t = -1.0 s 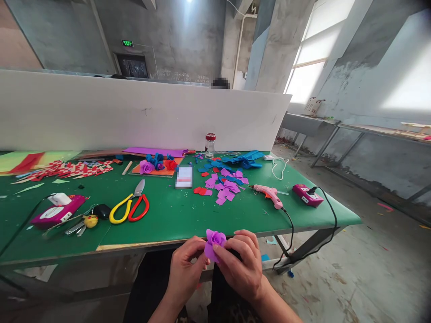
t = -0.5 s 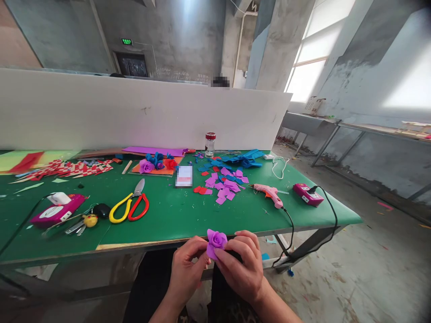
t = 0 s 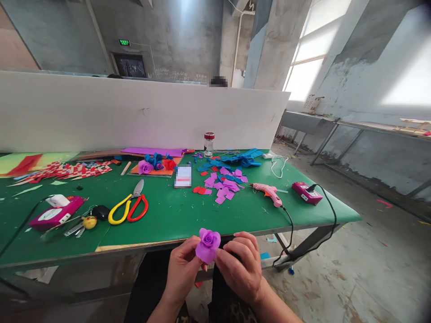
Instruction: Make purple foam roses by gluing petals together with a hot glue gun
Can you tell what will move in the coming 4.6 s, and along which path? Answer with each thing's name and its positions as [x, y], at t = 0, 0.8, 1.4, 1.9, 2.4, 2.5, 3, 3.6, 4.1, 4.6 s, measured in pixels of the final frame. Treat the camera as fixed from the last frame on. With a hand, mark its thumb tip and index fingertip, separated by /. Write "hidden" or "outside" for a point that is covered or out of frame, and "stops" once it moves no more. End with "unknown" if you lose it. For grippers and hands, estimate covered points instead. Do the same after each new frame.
purple foam rose: [208, 244] [185, 238] [172, 220] [177, 221] [186, 228] [187, 226] [192, 227] [157, 146] [188, 156] [188, 161]
left hand: [211, 251]/[210, 258] [199, 246]/[197, 247] [188, 230]/[187, 235] [189, 227]/[187, 230] [191, 227]/[186, 240] [192, 228]/[188, 239] [196, 231]/[196, 235] [172, 157]/[170, 157] [195, 163]/[195, 163] [194, 167]/[194, 166]
right hand: [220, 252]/[216, 254] [205, 262]/[203, 263] [202, 232]/[199, 237] [192, 210]/[193, 225] [206, 203]/[201, 220] [205, 204]/[201, 219] [200, 211]/[202, 219] [220, 162]/[214, 169] [209, 166]/[207, 173] [209, 165]/[208, 173]

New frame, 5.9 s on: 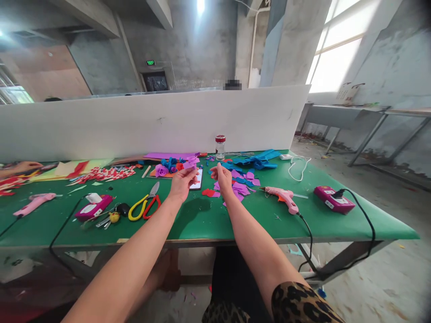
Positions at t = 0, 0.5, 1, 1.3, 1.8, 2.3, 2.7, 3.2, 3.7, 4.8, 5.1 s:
purple foam rose: [191, 162] [204, 149] [200, 153] [194, 155] [196, 162] [206, 163] [207, 167] stops
left hand: [198, 171]/[197, 168] [210, 156]/[208, 155] [205, 160]/[206, 162] [199, 162]/[200, 164] [200, 166]/[201, 169] [206, 171]/[207, 175] [208, 175]/[208, 178] [209, 176]/[208, 180] [209, 175]/[209, 179] stops
right hand: [221, 162]/[211, 171] [225, 165]/[212, 169] [224, 166]/[215, 171] [224, 165]/[215, 170] [209, 161]/[209, 167] [208, 162]/[205, 156] [208, 169]/[207, 161] [218, 162]/[217, 167] [213, 165]/[211, 165] [217, 162]/[213, 166] [210, 168]/[210, 166]

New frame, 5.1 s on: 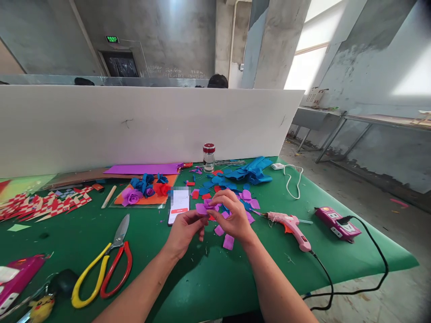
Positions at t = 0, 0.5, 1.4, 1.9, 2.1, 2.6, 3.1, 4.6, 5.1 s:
purple foam rose: [205, 207] [195, 216] [187, 213] [188, 213] [188, 212] [173, 203] [180, 211] [190, 214] [187, 204]
left hand: [209, 217]/[210, 216] [197, 217]/[199, 221] [191, 212]/[191, 209] [191, 213]/[191, 209] [192, 213]/[192, 209] [188, 206]/[190, 207] [191, 210]/[191, 218] [197, 215]/[197, 220] [194, 213]/[194, 212]
right hand: [209, 210]/[209, 206] [220, 203]/[218, 208] [205, 208]/[204, 216] [201, 211]/[199, 219] [199, 211]/[198, 219] [207, 206]/[206, 215] [192, 202]/[190, 212] [193, 195]/[191, 204] [204, 184]/[199, 194]

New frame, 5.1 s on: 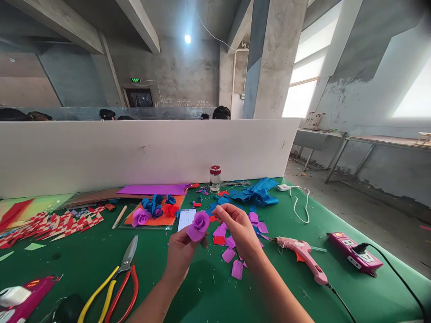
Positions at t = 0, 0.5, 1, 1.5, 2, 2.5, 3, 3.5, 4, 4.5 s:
right hand: [216, 206]/[211, 215] [206, 212]/[205, 221] [212, 206]/[208, 224] [214, 209]/[214, 224] [202, 209]/[204, 218] [203, 210]/[208, 218] [221, 199]/[219, 213] [255, 219]/[255, 224] [262, 206]/[260, 208] [248, 232]/[245, 234]

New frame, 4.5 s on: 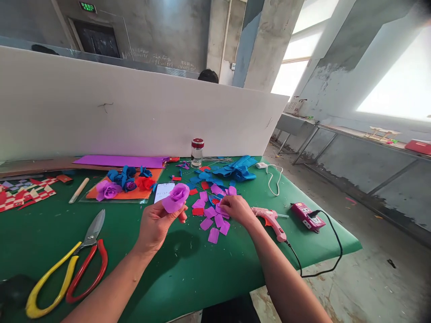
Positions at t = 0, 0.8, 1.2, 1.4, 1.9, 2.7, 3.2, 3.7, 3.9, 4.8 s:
purple foam rose: [176, 197] [177, 196] [177, 197] [177, 197] [175, 195] [177, 197] [173, 193] [167, 191] [165, 189] [179, 190]
purple foam petal: hidden [222, 207] [222, 207] [223, 208] [224, 197] [194, 207] [187, 204] [200, 180] [197, 183] [188, 186]
left hand: [182, 207]/[184, 206] [183, 207]/[183, 204] [183, 207]/[183, 205] [183, 207]/[184, 205] [183, 207]/[183, 204] [183, 208]/[183, 204] [179, 204]/[180, 199] [179, 202]/[176, 199] [179, 201]/[175, 199] [187, 204]/[184, 201]
right hand: [224, 205]/[222, 207] [234, 197]/[231, 197] [226, 206]/[223, 207] [229, 203]/[226, 204] [225, 191]/[225, 195] [202, 205]/[203, 207] [190, 201]/[186, 195] [198, 182]/[199, 186] [194, 182]/[194, 187] [189, 191]/[183, 195]

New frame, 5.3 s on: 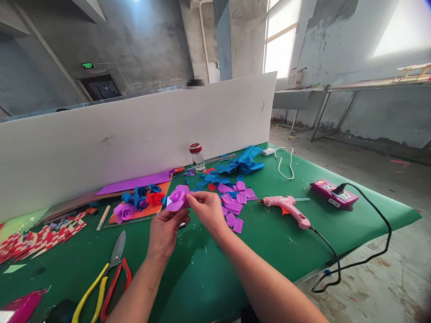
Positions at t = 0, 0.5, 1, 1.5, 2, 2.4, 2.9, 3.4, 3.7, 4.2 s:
purple foam rose: [177, 198] [177, 198] [174, 203] [176, 205] [174, 205] [175, 205] stops
purple foam petal: [183, 192] [183, 191] [177, 193] [179, 195] [177, 195] [178, 194] [184, 192] [175, 197] stops
left hand: [187, 210]/[186, 206] [186, 210]/[185, 207] [181, 212]/[183, 216] [180, 214]/[182, 216] [179, 213]/[181, 220] [179, 213]/[181, 219] [180, 213]/[185, 219] [183, 216]/[189, 218] stops
right hand: [186, 196]/[182, 201] [187, 197]/[183, 196] [180, 208]/[179, 203] [182, 206]/[184, 206] [178, 207]/[179, 206] [178, 205]/[177, 205] [187, 199]/[186, 200] [179, 208]/[178, 209] [183, 204]/[183, 207] [184, 207]/[183, 207]

